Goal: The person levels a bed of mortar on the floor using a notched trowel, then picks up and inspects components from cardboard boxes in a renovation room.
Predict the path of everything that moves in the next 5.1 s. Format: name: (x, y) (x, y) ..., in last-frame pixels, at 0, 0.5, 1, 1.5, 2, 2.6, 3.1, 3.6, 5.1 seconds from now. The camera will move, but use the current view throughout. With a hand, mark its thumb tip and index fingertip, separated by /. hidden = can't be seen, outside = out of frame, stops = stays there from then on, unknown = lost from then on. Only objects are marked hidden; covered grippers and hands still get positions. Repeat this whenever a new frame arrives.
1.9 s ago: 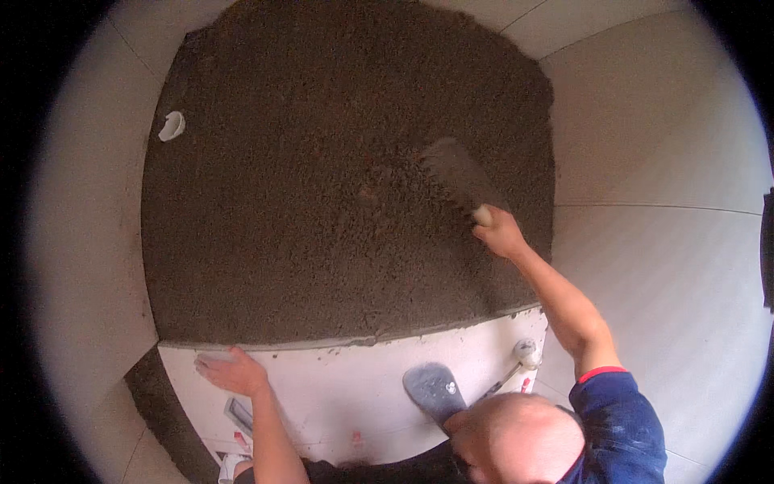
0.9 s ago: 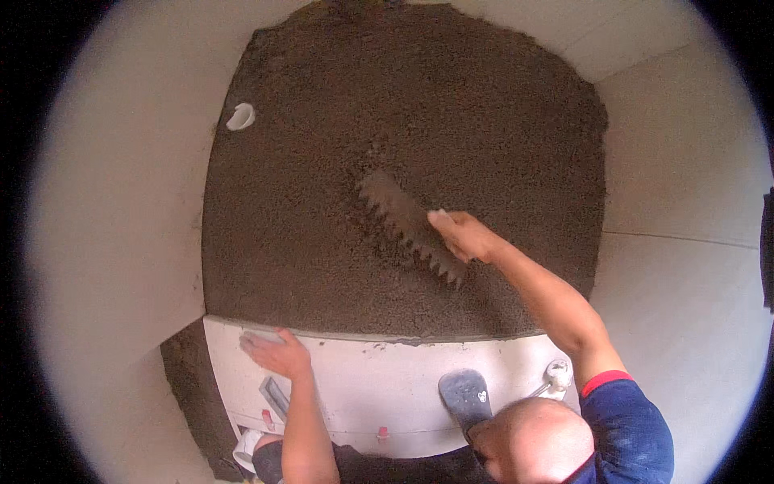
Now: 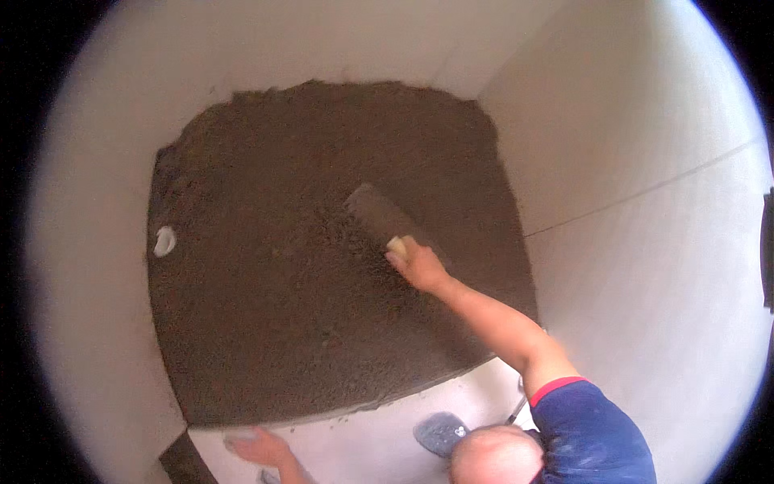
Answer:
notched steel trowel: (391, 230) (514, 209) (412, 178) (293, 265) (477, 175) (468, 164) (385, 184) (462, 188) (308, 292)
right hand: (392, 260)/(403, 247) (495, 224)/(506, 220) (415, 194)/(424, 186) (298, 297)/(301, 279) (466, 195)/(475, 186) (458, 184)/(466, 175) (384, 221)/(388, 207) (443, 209)/(446, 203) (322, 325)/(318, 309)

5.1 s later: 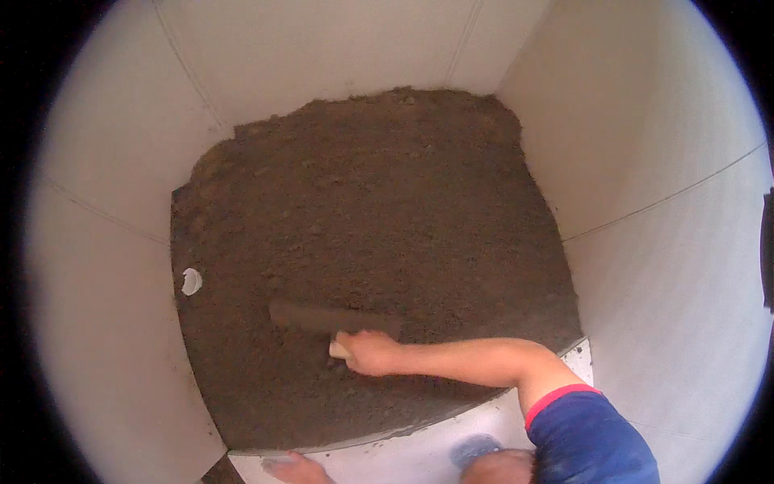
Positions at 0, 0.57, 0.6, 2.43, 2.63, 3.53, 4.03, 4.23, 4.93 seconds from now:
notched steel trowel: (335, 324) (501, 190) (506, 189) (492, 178) (447, 176) (278, 323) (297, 352) (261, 304) (250, 226)
left hand: (281, 457)/(260, 469) (277, 461)/(265, 460) (278, 460)/(263, 462) (284, 459)/(264, 468) (287, 461)/(267, 472) (297, 457)/(271, 467) (300, 457)/(274, 467) stops
right hand: (352, 357)/(347, 340) (490, 211)/(498, 201) (493, 212)/(502, 202) (505, 185)/(512, 184) (458, 185)/(463, 181) (303, 308)/(297, 302) (337, 356)/(325, 347) (297, 310)/(285, 300) (267, 222)/(269, 209)

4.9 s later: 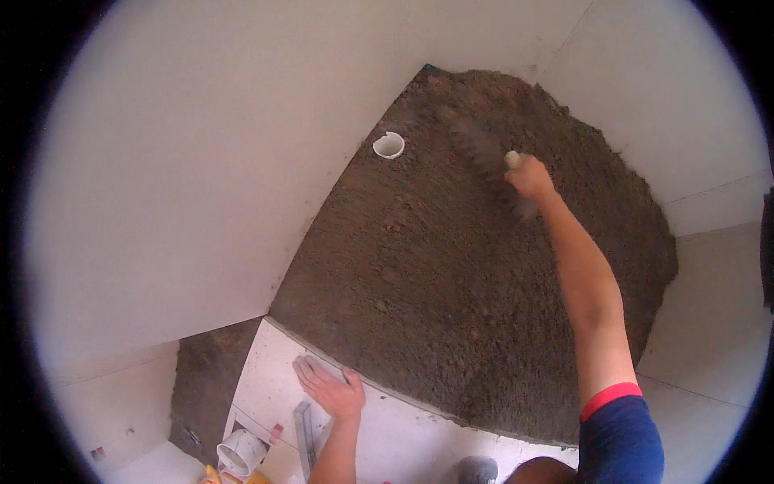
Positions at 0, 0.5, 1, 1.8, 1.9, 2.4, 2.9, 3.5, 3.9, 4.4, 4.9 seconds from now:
notched steel trowel: (491, 162) (412, 213) (398, 249) (569, 267) (564, 272) (476, 371) (473, 361) (567, 352) (586, 337) (383, 289) (469, 222)
left hand: (344, 372)/(306, 359) (345, 369)/(306, 358) (346, 368)/(306, 357) (345, 368)/(305, 357) (344, 366)/(305, 355) (339, 366)/(303, 355) (333, 362)/(298, 354) (328, 360)/(294, 352) (332, 361)/(299, 352) stops
right hand: (511, 175)/(516, 167) (440, 230)/(442, 217) (436, 253)/(437, 239) (572, 280)/(574, 276) (568, 286)/(569, 283) (514, 370)/(511, 357) (477, 410)/(479, 394) (555, 394)/(559, 385) (601, 340)/(584, 348) (391, 322)/(399, 330) (471, 261)/(483, 252)

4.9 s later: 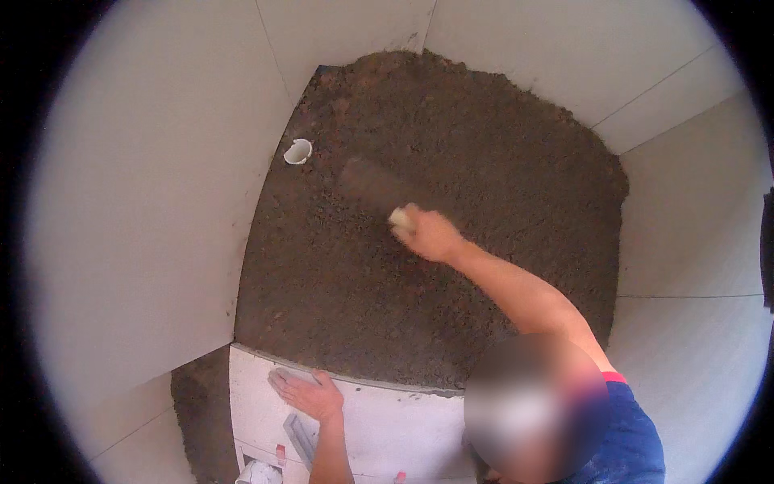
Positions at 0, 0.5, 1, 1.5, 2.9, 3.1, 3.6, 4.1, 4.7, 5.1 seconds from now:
notched steel trowel: (387, 197) (524, 183) (399, 178) (324, 263) (300, 228) (318, 296) (301, 201) (313, 183) (321, 176) (321, 186)
right hand: (400, 234)/(411, 221) (530, 173)/(530, 186) (410, 154)/(423, 183) (331, 234)/(354, 256) (315, 267)/(328, 249) (339, 312)/(349, 291) (311, 218)/(328, 205) (320, 199)/(342, 194) (336, 174)/(355, 167) (318, 163)/(344, 164)

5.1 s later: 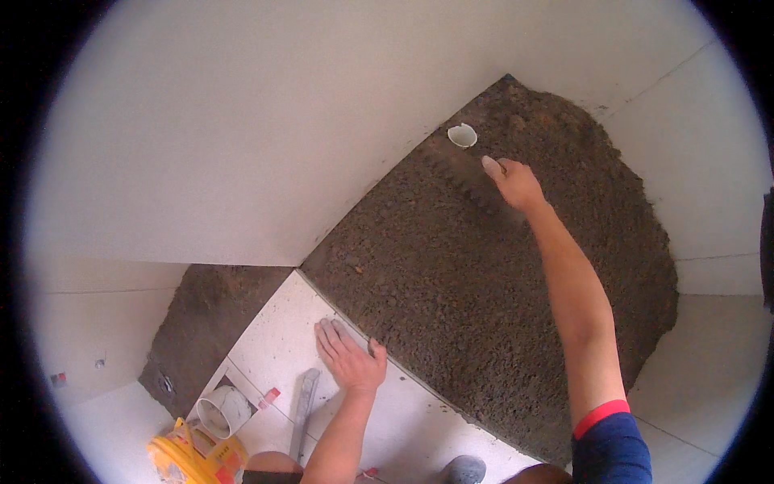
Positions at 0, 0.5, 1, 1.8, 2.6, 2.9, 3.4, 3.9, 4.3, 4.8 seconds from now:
notched steel trowel: (474, 180) (414, 224) (374, 281) (387, 276) (495, 291) (451, 304) (419, 326) (429, 234) (502, 213) (602, 254)
left hand: (373, 343)/(334, 323) (373, 343)/(335, 322) (374, 341)/(335, 321) (364, 340)/(335, 322) (370, 337)/(338, 322) (358, 339)/(329, 321) (364, 340)/(334, 320) (357, 339)/(330, 321) (346, 338)/(319, 321) (350, 337)/(323, 320)
right hand: (489, 161)/(500, 174) (432, 219)/(451, 226) (390, 285)/(414, 280) (413, 248)/(406, 241) (492, 322)/(492, 328) (454, 357)/(460, 339) (425, 365)/(429, 353) (415, 257)/(422, 255) (478, 210)/(473, 215) (591, 256)/(595, 259)

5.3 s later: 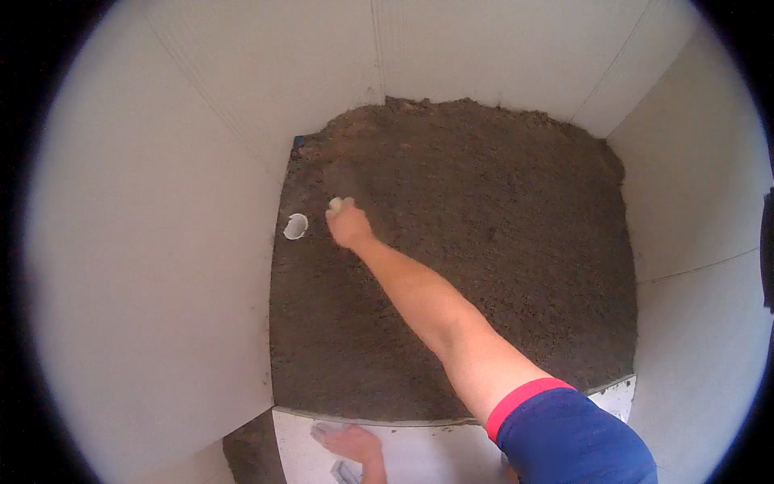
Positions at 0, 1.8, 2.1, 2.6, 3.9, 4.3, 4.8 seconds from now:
notched steel trowel: (343, 197) (598, 244) (610, 232) (543, 229) (514, 283) (578, 278) (595, 283)
left hand: (341, 430)/(314, 432) (328, 430)/(306, 432) (324, 429)/(299, 433) (327, 434)/(303, 436) (327, 433)/(301, 436) (328, 431)/(303, 433) (332, 427)/(306, 429)
right hand: (328, 215)/(345, 210) (594, 262)/(597, 262) (619, 246)/(625, 243) (571, 234)/(573, 227) (549, 279)/(549, 268) (591, 288)/(597, 281) (597, 289)/(602, 284)

